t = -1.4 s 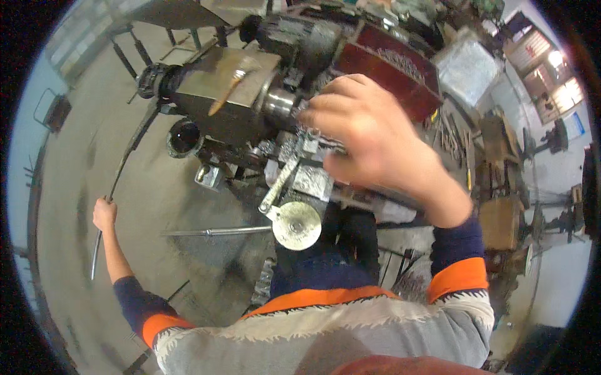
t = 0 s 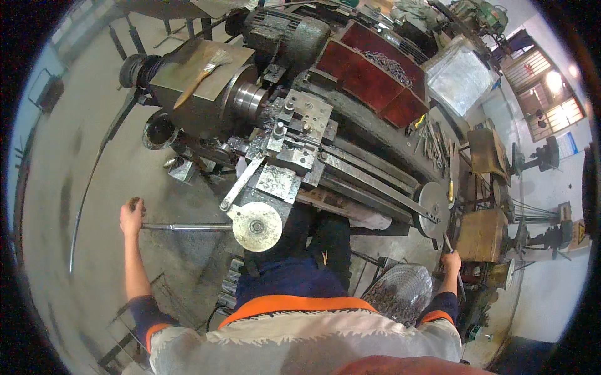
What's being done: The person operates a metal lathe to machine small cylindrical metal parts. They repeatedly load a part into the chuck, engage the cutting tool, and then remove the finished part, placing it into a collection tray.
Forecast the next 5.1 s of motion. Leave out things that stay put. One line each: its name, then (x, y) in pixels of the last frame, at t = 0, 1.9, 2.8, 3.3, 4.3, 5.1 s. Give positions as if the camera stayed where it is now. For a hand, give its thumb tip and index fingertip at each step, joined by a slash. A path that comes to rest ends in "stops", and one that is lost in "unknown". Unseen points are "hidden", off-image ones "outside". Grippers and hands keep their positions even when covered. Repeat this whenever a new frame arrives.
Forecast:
long curved steel collet lever: (94, 171) (94, 171) (94, 171) (94, 171) (104, 178) (116, 179)
cross-slide lever with brass disc: (188, 227) (205, 190) (198, 184) stops
carriage feed lever with steel disc: (447, 244) (432, 263) (455, 259) stops
small cylindrical metal part: (267, 105) (267, 105) (267, 105) (267, 105) hidden (332, 194)
left hand: (141, 201)/(140, 200) (165, 145)/(168, 146) (157, 158)/(154, 160) (186, 160)/(180, 165) (106, 197)/(99, 206) (325, 196)/(333, 184)
right hand: (444, 257)/(450, 254) (429, 275)/(431, 280) (425, 262)/(438, 256) (415, 262)/(418, 256) (265, 117)/(270, 106) (359, 242)/(340, 212)

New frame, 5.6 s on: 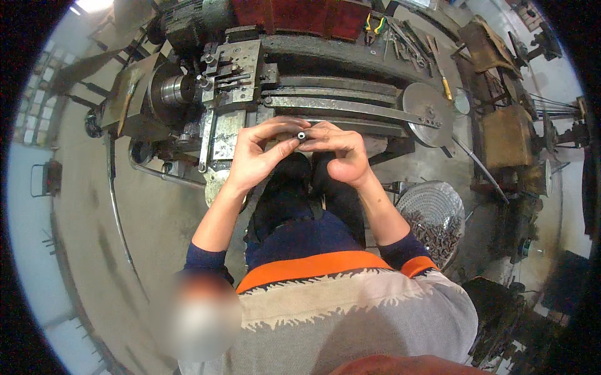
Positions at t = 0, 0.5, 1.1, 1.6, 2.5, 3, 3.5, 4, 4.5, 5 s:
small cylindrical metal part: (301, 136) (309, 133) (339, 19) hidden hidden hidden hidden hidden hidden hidden
small cylindrical metal part: hidden hidden hidden hidden (413, 211) (418, 202) (303, 152) (283, 149) (250, 146) (217, 117)
left hand: (295, 144)/(303, 130) (313, 139)/(316, 130) (212, 138)/(214, 134) (166, 155)/(164, 153) (174, 148)/(171, 145) (181, 153)/(178, 148) (285, 161)/(283, 151) (272, 153)/(268, 157) (242, 150)/(242, 159) (138, 192)/(132, 182)
right hand: (328, 170)/(305, 148) (342, 165)/(319, 143) (351, 32)/(344, 18) (365, 117)/(360, 96) (411, 223)/(413, 214) (412, 213)/(415, 200) (322, 196)/(309, 160) (300, 178)/(281, 158) (271, 172)/(252, 159) (236, 130)/(215, 125)

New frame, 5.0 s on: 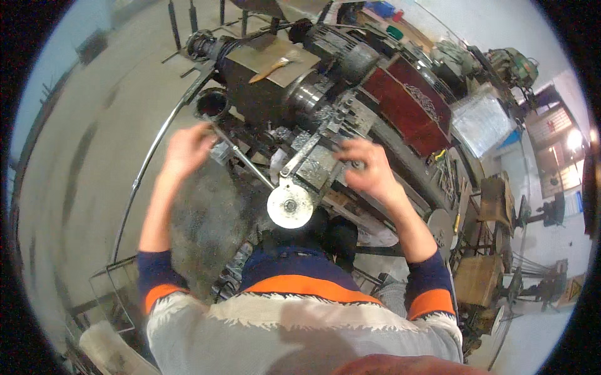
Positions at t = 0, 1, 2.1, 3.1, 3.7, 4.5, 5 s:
long curved steel collet lever: (150, 155) (164, 130) (138, 115) stops
cross-slide lever with brass disc: (244, 159) (244, 159) (244, 159) (245, 162) (248, 164) (241, 161) (221, 193)
carriage feed lever with steel disc: (454, 290) (454, 290) (454, 290) (443, 294) (431, 287) (445, 292) (433, 291)
small cylindrical metal part: (338, 150) (319, 109) stops
left hand: (210, 140)/(209, 127) (148, 164)/(145, 162) (213, 150)/(208, 144) (218, 120)/(219, 125) (221, 124)/(218, 125) (202, 123)/(200, 128) (166, 176)/(168, 175)
right hand: (349, 171)/(339, 156) (324, 120)/(322, 113) (409, 185)/(412, 173) (437, 289)/(444, 286) (425, 295)/(427, 298) (442, 284)/(445, 288) (428, 296)/(429, 301)

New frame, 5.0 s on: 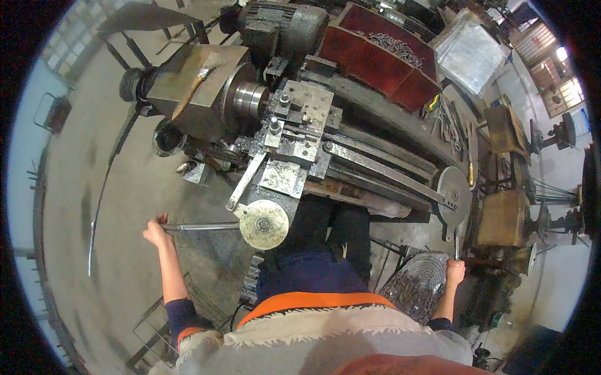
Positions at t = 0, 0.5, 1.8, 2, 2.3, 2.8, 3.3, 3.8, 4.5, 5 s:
long curved steel collet lever: (103, 183) (103, 183) (103, 183) (103, 183) (103, 183) (129, 168) (128, 183) stops
carriage feed lever with steel disc: (457, 255) (454, 253) (474, 257) (479, 264) (479, 264) (479, 264) (479, 264) (479, 264) hidden hidden
small cylindrical metal part: (268, 102) (268, 102) (268, 102) (268, 102) (268, 102) (248, 118) (215, 146) (266, 143) (271, 98) (273, 96)
left hand: (155, 219)/(157, 217) (155, 216)/(157, 213) (201, 167)/(197, 169) (191, 173)/(186, 170) (156, 159)/(150, 155) (129, 206)/(120, 214) (187, 139)/(200, 132) (263, 140)/(266, 146) (123, 211)/(119, 210) (126, 217)/(122, 215)
right hand: (453, 260)/(456, 265) (450, 262)/(453, 268) (455, 244)/(461, 238) (460, 201)/(465, 191) (372, 117)/(365, 99) (251, 108)/(254, 98) (236, 166)/(225, 148) (273, 177)/(270, 159) (271, 104)/(278, 99) (272, 101)/(282, 95)

